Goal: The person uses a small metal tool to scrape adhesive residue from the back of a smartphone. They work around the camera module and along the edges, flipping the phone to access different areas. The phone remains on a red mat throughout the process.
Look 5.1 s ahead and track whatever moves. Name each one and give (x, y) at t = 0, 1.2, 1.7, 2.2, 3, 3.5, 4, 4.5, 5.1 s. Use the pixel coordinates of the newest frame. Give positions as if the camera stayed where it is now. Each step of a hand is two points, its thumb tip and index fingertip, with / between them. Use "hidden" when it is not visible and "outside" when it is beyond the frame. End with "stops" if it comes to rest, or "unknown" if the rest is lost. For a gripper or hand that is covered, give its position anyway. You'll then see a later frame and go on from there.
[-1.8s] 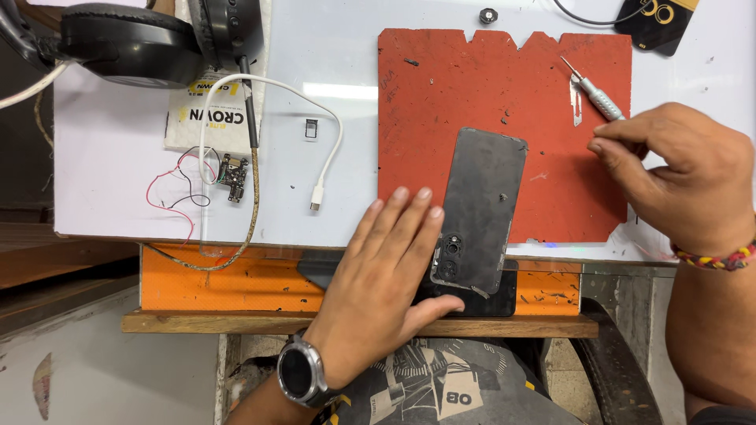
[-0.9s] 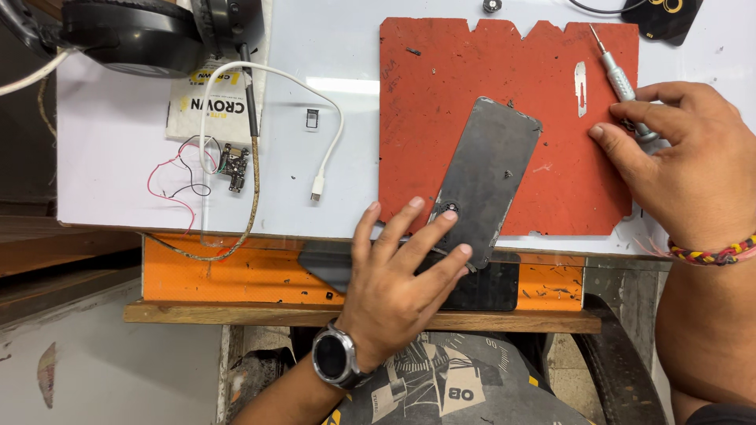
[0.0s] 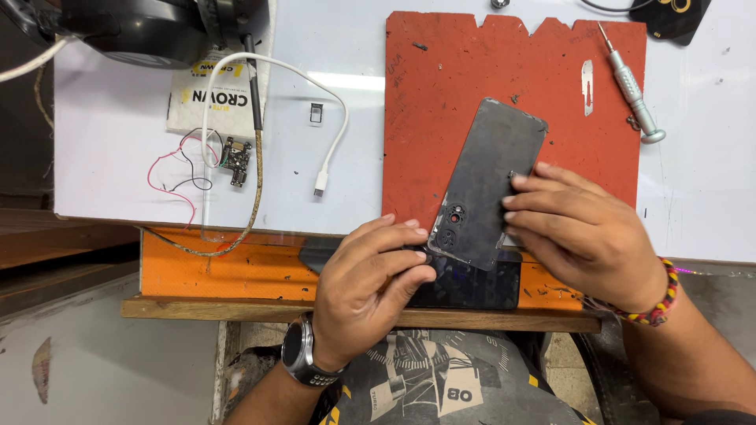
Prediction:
dark gray phone back panel: (487, 185) (490, 182) (457, 167) (458, 166) (458, 167) (458, 167) (433, 173) (429, 178) (429, 180)
small metal scraper blade: (587, 87) (587, 87) (587, 87) (578, 82) (563, 93) (561, 105) (535, 229) (522, 214) (522, 196)
left hand: (431, 274)/(423, 258) (458, 270)/(462, 253) (495, 256)/(476, 231) (476, 258)/(471, 240) (453, 277)/(457, 273) (446, 260)/(462, 243) (510, 250)/(475, 216) (502, 242)/(486, 205) (502, 243)/(488, 204)
right hand: (516, 230)/(513, 216) (507, 246)/(508, 234) (602, 124)/(611, 114) (582, 95)/(597, 84) (574, 101)/(590, 95) (574, 115)/(576, 97) (544, 246)/(533, 216) (538, 228)/(520, 203) (543, 208)/(524, 185)

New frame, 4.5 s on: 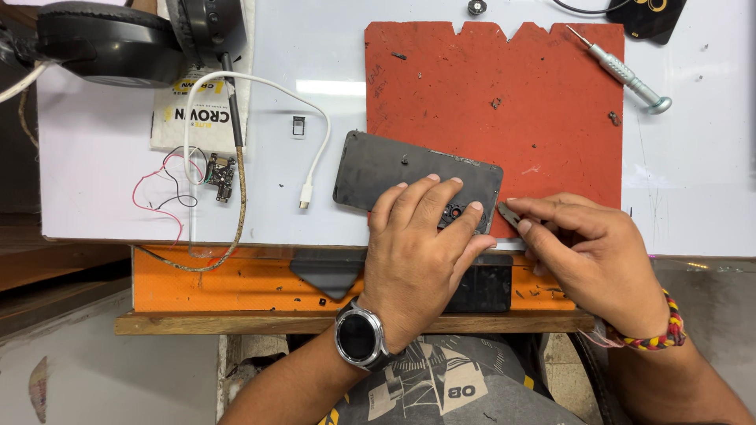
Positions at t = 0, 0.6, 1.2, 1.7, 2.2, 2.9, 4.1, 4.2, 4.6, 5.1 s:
small metal scraper blade: (510, 216) (510, 198) (510, 203) (507, 213) (506, 212) (508, 215) (503, 216) (502, 216) (524, 193) hidden
right hand: (528, 229)/(509, 204) (532, 209)/(512, 187) (531, 208)/(510, 191) (529, 217)/(508, 204) (525, 215)/(509, 204) (525, 219)/(510, 208) (524, 219)/(507, 208) (524, 221)/(507, 210) (538, 194)/(527, 180) (525, 226)/(495, 203)

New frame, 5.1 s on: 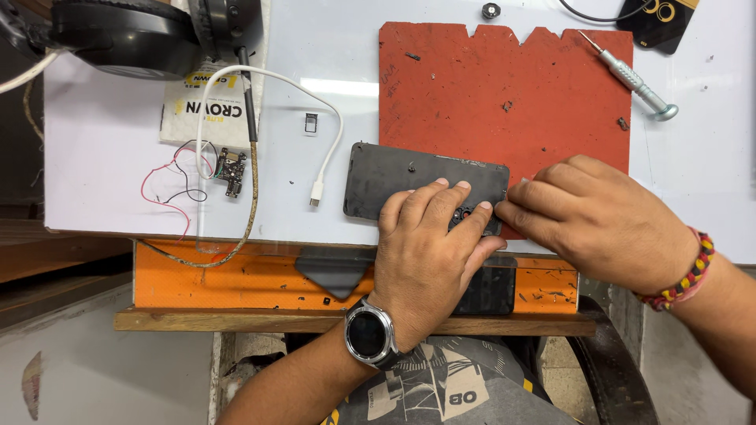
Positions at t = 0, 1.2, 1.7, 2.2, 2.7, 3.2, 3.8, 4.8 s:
small metal scraper blade: hidden (528, 186) (527, 183) (531, 185) (530, 186) (531, 187) (520, 212) (524, 203)
left hand: (499, 248)/(486, 207) (498, 249)/(484, 209) (499, 249)/(485, 207) (499, 250)/(487, 209) (481, 244)/(476, 195) (426, 230)/(424, 189) (436, 229)/(428, 188) (455, 227)/(440, 189)
right hand: (530, 230)/(501, 206) (528, 239)/(529, 220) (505, 241)/(512, 214) (525, 258)/(532, 243) (522, 227)/(535, 217) (546, 203)/(549, 189) (530, 216)/(546, 207) (540, 210)/(531, 198)

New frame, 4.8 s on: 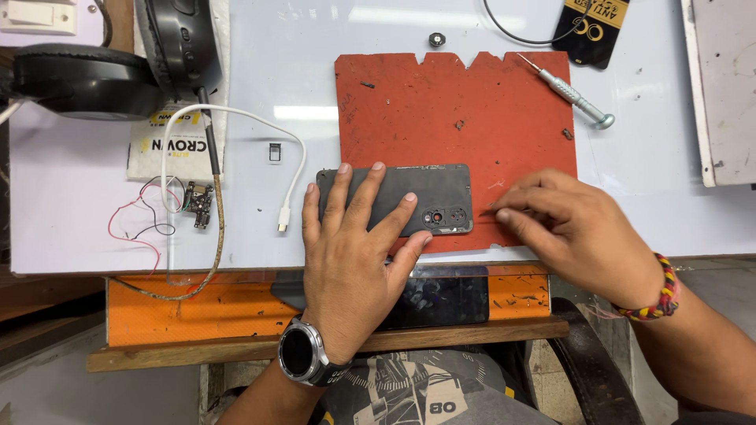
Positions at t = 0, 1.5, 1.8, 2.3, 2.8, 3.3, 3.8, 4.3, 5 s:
dark gray phone back panel: (395, 201) (369, 199) (367, 201) (400, 236) (405, 232) stops
small metal scraper blade: (490, 213) (457, 220) (459, 229) (479, 236) (499, 243) (478, 252) stops
left hand: (426, 241)/(410, 205) (399, 248)/(380, 217) (393, 252)/(372, 218) (438, 268)/(441, 231) (445, 264)/(447, 228) (452, 274)/(435, 214) (453, 274)/(441, 217) (457, 273)/(444, 215) (458, 264)/(443, 213)
right hand: (505, 219)/(496, 208) (472, 228)/(454, 210) (463, 245)/(458, 224) (493, 258)/(489, 238) (509, 255)/(511, 235) (493, 274)/(487, 255) (490, 267)/(486, 255) (485, 266)/(485, 252) (484, 261)/(485, 251)

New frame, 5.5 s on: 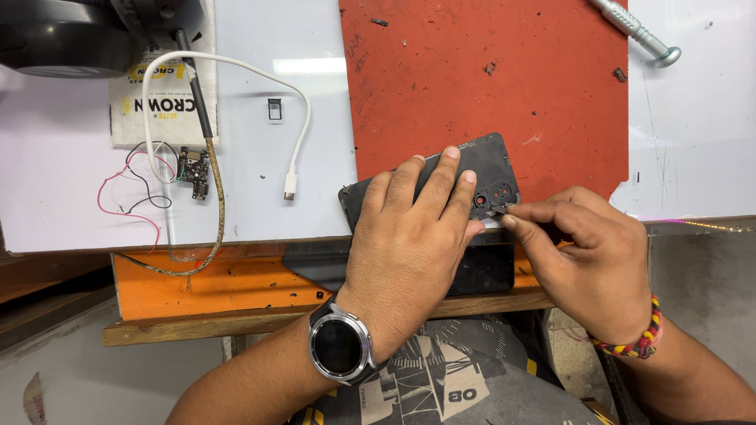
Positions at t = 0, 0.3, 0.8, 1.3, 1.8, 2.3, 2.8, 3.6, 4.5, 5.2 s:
dark gray phone back panel: (430, 195) (431, 195) (429, 195) (428, 195) (430, 193) (435, 187) (478, 141) (427, 194) stops
small metal scraper blade: (500, 210) (510, 210) (510, 207) (508, 206) (510, 205) (546, 187) (537, 176) (512, 208) (480, 228) (475, 219)
left hand: (483, 233)/(466, 178) (484, 231)/(468, 176) (482, 233)/(467, 176) (484, 229)/(467, 175) (478, 230)/(463, 171) (486, 219)/(465, 167) (448, 152)/(437, 161) (455, 216)/(452, 196) (452, 232)/(457, 198) (448, 225)/(452, 199)
right hand: (514, 221)/(517, 208) (523, 222)/(524, 210) (528, 220)/(523, 206) (521, 219)/(521, 206) (519, 216)/(523, 203) (556, 191)/(561, 181) (549, 188)/(550, 166) (527, 209)/(527, 201) (502, 256)/(482, 233) (486, 240)/(477, 220)

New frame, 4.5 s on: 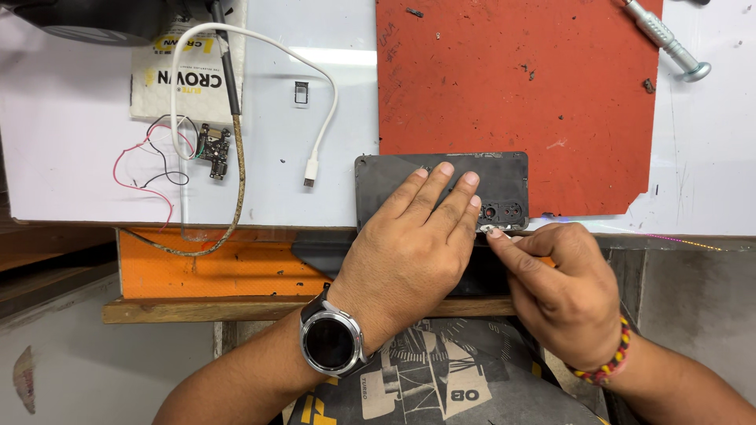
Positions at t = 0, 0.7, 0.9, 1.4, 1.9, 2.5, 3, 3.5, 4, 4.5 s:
small metal scraper blade: (491, 230) (488, 221) (485, 224) (487, 223) (489, 222) (485, 217) (491, 212) (484, 216) (483, 212) (482, 208)
left hand: (464, 232)/(472, 198) (462, 225)/(467, 199) (465, 224)/(461, 210) (470, 237)/(467, 199) (451, 253)/(459, 209) (440, 253)/(456, 212) (424, 243)/(458, 209) (431, 243)/(465, 210) (435, 250)/(467, 216) (435, 256)/(466, 219)
right hand: (511, 260)/(494, 235) (496, 243)/(490, 222) (502, 249)/(489, 229) (496, 251)/(475, 222) (513, 259)/(490, 229) (504, 261)/(481, 222) (509, 237)/(498, 214) (511, 253)/(488, 224) (506, 247)/(487, 218) (504, 242)/(481, 213)

